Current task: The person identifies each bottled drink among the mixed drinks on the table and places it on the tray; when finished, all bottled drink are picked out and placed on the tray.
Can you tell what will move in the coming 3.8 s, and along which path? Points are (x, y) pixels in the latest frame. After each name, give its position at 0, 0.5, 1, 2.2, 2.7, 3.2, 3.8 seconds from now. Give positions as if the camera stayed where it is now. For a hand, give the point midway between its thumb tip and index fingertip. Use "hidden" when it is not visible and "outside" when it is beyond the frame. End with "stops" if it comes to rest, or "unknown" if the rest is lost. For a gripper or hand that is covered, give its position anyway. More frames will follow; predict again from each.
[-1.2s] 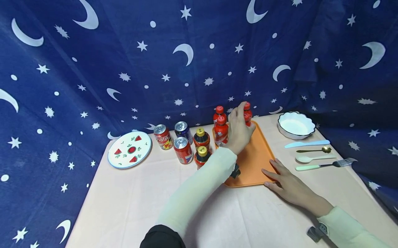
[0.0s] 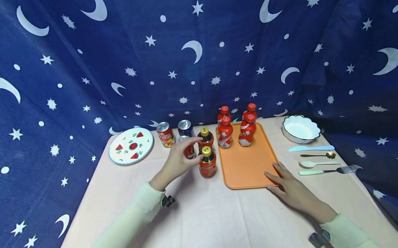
dark drink bottle with yellow cap: (208, 163) (208, 164) (208, 162) (213, 160) (227, 150) (231, 149) (231, 148)
left hand: (206, 148) (215, 159) (213, 156) (216, 152) (233, 141) (238, 140) (239, 139)

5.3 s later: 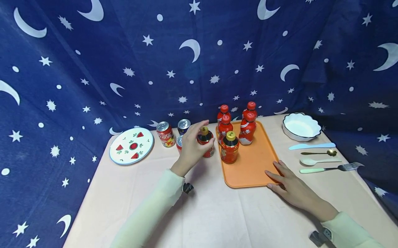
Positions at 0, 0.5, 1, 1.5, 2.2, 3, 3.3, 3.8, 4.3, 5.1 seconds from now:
dark drink bottle with yellow cap: (206, 142) (206, 142) (207, 142) (208, 141) (209, 143) (219, 154) (235, 155) (258, 143) stops
left hand: (216, 130) (211, 130) (213, 132) (213, 135) (214, 134) (226, 146) (244, 147) (268, 135) stops

